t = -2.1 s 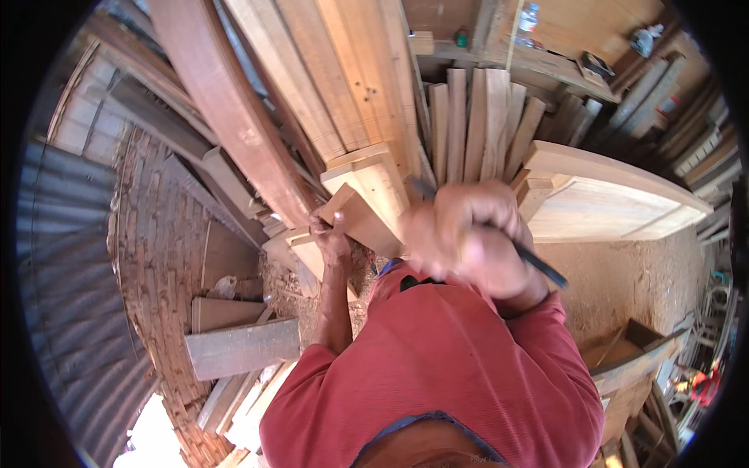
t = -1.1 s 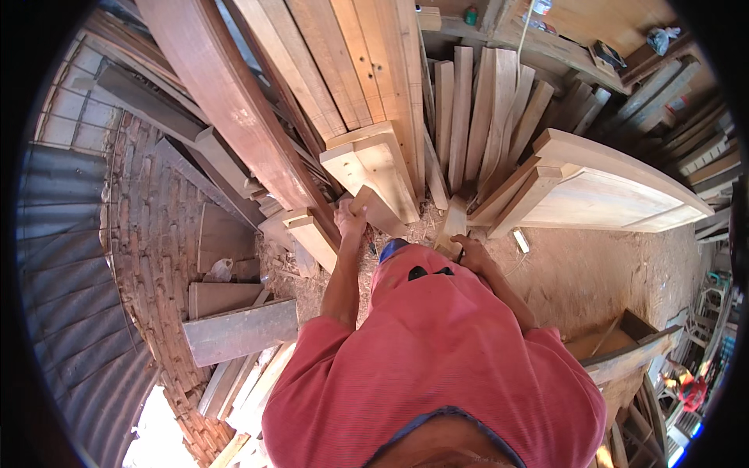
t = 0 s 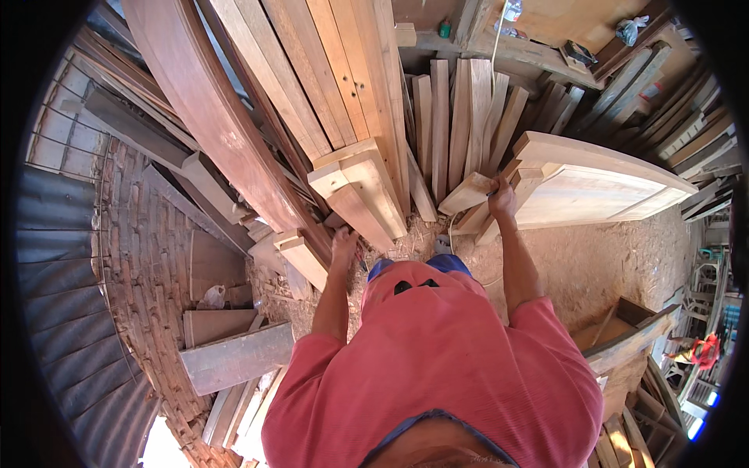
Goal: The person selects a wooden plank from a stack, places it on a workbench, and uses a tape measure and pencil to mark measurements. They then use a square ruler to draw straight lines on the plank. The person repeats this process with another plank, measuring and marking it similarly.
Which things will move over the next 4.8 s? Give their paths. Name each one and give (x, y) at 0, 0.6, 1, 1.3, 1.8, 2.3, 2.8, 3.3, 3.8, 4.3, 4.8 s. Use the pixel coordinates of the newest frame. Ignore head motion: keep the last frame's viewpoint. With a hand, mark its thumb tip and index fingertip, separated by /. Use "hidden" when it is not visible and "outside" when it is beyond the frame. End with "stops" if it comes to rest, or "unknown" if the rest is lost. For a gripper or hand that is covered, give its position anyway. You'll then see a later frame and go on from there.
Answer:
reddish-brown wooden plank: (358, 215) (358, 215) (358, 215) (358, 215) (358, 215) (358, 215) (358, 215) (358, 215) (358, 215) (357, 214) (369, 230)
pale smooth wooden plank: (466, 194) (464, 197) (464, 193) (466, 192) (460, 196) (433, 222) (437, 190) (442, 181) (437, 136) stops
black pencil: hidden hidden hidden hidden hidden (454, 224) (488, 237) (490, 252) (485, 237) (471, 245) hidden
left hand: (355, 231)/(346, 229) (359, 246)/(359, 252) (364, 275)/(360, 273) (353, 284)/(353, 288) (374, 266)/(363, 255) (434, 221)/(448, 196) (451, 176)/(440, 163) (460, 159)/(453, 142) (452, 202)/(438, 183) (342, 215)/(321, 206) (360, 233)/(350, 218)
right hand: (493, 179)/(493, 181) (493, 185)/(492, 185) (491, 184)/(492, 180) (493, 178)/(494, 177) (482, 183)/(483, 185) (447, 216)/(451, 210) (481, 234)/(482, 236) (484, 249)/(486, 255) (477, 236)/(478, 242) (464, 245)/(465, 248) (447, 266)/(448, 270)

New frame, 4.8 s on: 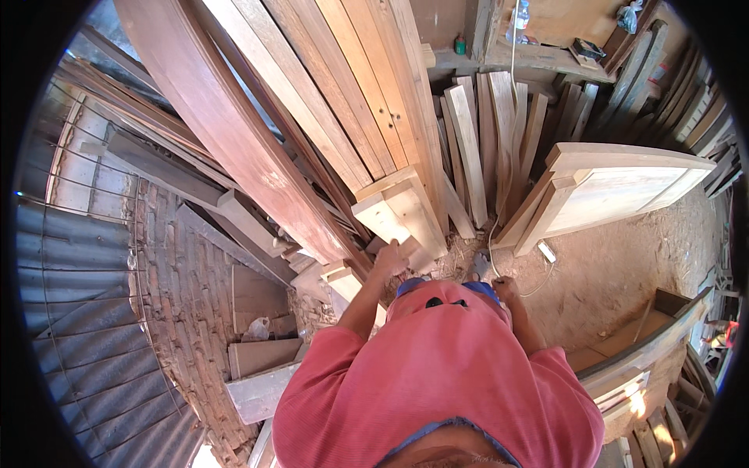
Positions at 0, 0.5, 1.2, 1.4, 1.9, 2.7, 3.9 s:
reddish-brown wooden plank: (414, 255) (420, 264) (420, 265) (420, 266) (416, 255) (467, 264) (498, 276)
left hand: (406, 259)/(395, 245) (421, 275)/(410, 258) (416, 276)/(406, 263) (417, 277)/(408, 261) (394, 249)/(385, 240) (331, 261)/(340, 250) (327, 263)/(331, 266)
right hand: (491, 281)/(492, 285) (493, 281)/(494, 286) (504, 290)/(504, 296) (500, 289)/(500, 296) (500, 294)/(500, 300) (550, 265)/(541, 255) (599, 306)/(575, 276)

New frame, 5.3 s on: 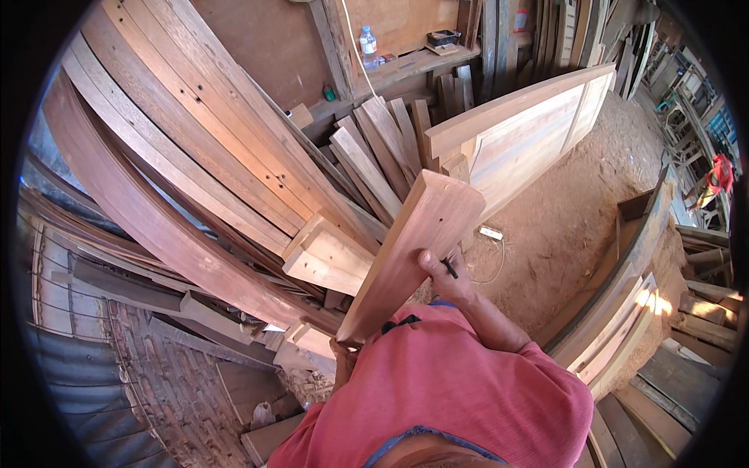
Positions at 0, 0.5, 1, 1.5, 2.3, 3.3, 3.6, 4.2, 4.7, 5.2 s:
reddish-brown wooden plank: (410, 252) (409, 253) (401, 256) (393, 266) (424, 250) (435, 248) (437, 241) (468, 220) (475, 195) (496, 151)
black pencil: (449, 268) (488, 238) (521, 240) hidden hidden (506, 281) (496, 278) (500, 269) (506, 239) (525, 190)
left hand: (333, 334)/(346, 335) (298, 332)/(306, 320) (274, 316)/(281, 292) (278, 304)/(284, 286) (389, 255)/(393, 217) (458, 267)/(461, 259) (459, 261)/(457, 250) (366, 258)/(343, 244) (332, 262)/(307, 247) (329, 264)/(302, 251)
right hand: (423, 256)/(413, 241) (483, 211)/(469, 207) (523, 210)/(503, 202) (492, 240)/(483, 237) (515, 292)/(505, 284) (491, 285)/(493, 264) (478, 281)/(474, 270) (482, 261)/(485, 259) (491, 230)/(491, 233) (510, 175)/(506, 179)

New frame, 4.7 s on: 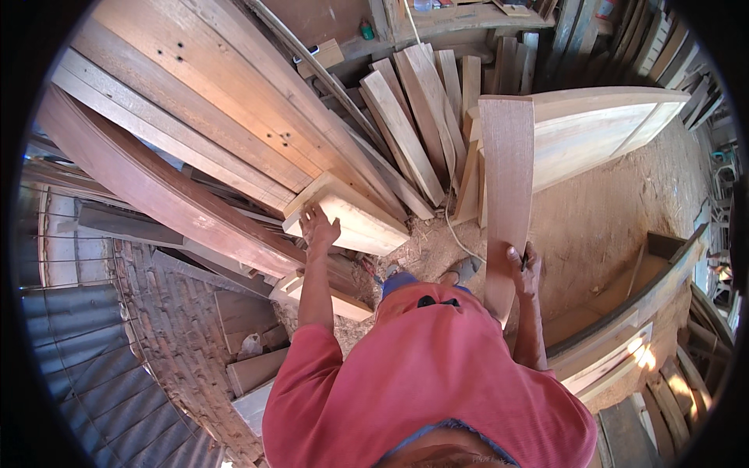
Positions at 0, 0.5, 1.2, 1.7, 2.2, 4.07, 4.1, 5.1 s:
reddish-brown wooden plank: (507, 199) (546, 155) (534, 64) (518, 69) (523, 66) (524, 67) (524, 67) (517, 66)
pale wooden plank with cracked grain: (428, 123) (428, 123) (428, 123) (428, 123) (428, 123) (420, 111) (422, 111) (423, 126)
black pencil: (523, 260) (563, 213) (565, 114) (560, 107) (558, 100) stops
left hand: (337, 221)/(313, 201) (334, 222)/(307, 204) (400, 193)/(391, 174) (419, 132)/(410, 121) (418, 79)/(404, 78) (409, 62)/(409, 65) (414, 59)/(415, 62) (405, 93)/(394, 87)
right hand: (510, 247)/(510, 244) (553, 192)/(547, 190) (547, 92)/(542, 104) (540, 87)/(537, 106) (538, 84)/(541, 109) (539, 83)/(546, 113) (540, 83)/(547, 113) (535, 80)/(536, 104)

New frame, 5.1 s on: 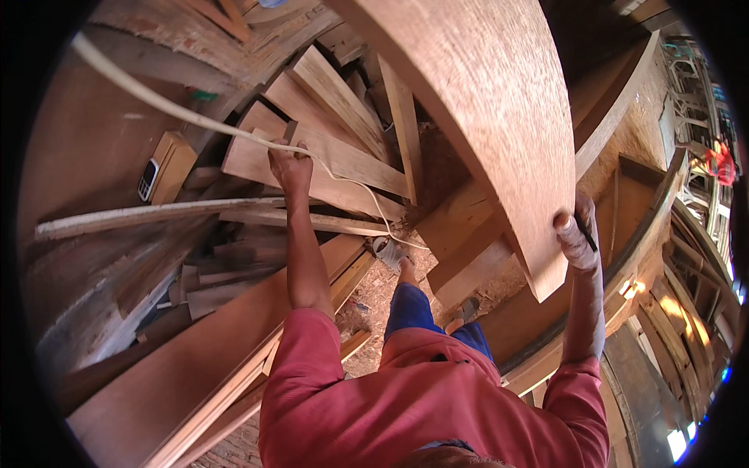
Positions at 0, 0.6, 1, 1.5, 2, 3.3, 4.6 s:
reddish-brown wooden plank: (509, 123) (541, 231) (559, 270) (551, 252) (543, 250) (539, 236) (542, 311)
pale wooden plank with cracked grain: (345, 160) (354, 230) (327, 379) (376, 465) (391, 461) (340, 379) (341, 355)
black pencil: (585, 232) (578, 207) (563, 184) (553, 166) (554, 155) hidden hidden
left hand: (303, 146)/(285, 144) (327, 238)/(308, 230) (293, 415)/(270, 395) outside outside (316, 389)/(310, 391) (319, 359)/(298, 360)
right hand: (562, 220)/(540, 197) (549, 191)/(529, 172) (541, 178)/(516, 160) (536, 159)/(510, 138) (533, 149)/(513, 125) (538, 137)/(522, 144) (540, 220)/(517, 198)

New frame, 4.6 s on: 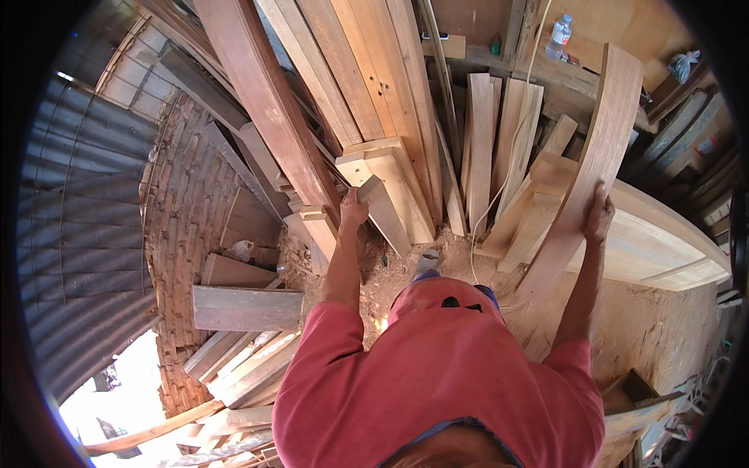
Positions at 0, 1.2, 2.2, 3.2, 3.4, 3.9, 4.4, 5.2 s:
reddish-brown wooden plank: (593, 175) (442, 184) (391, 180) (391, 180) (391, 180) (391, 180) hidden hidden
pale wooden plank with cracked grain: (384, 215) (376, 194) (375, 194) (304, 197) (310, 187) (400, 133) (480, 152) (554, 212)
black pencil: hidden (475, 208) (444, 237) (429, 208) (443, 214) (475, 219) (544, 312) (567, 362)
left hand: (366, 203)/(355, 187) (448, 207)/(442, 189) (365, 182)/(343, 164) (210, 123)/(250, 111) (204, 107)/(232, 86) (428, 190)/(429, 168) (458, 128)/(465, 110) (502, 115)/(512, 111)
right hand: (599, 185)/(590, 186) (453, 201)/(463, 186) (436, 232)/(444, 230) (411, 211)/(412, 194) (420, 213)/(427, 212) (455, 203)/(462, 212) (536, 296)/(553, 294) (573, 342)/(560, 332)

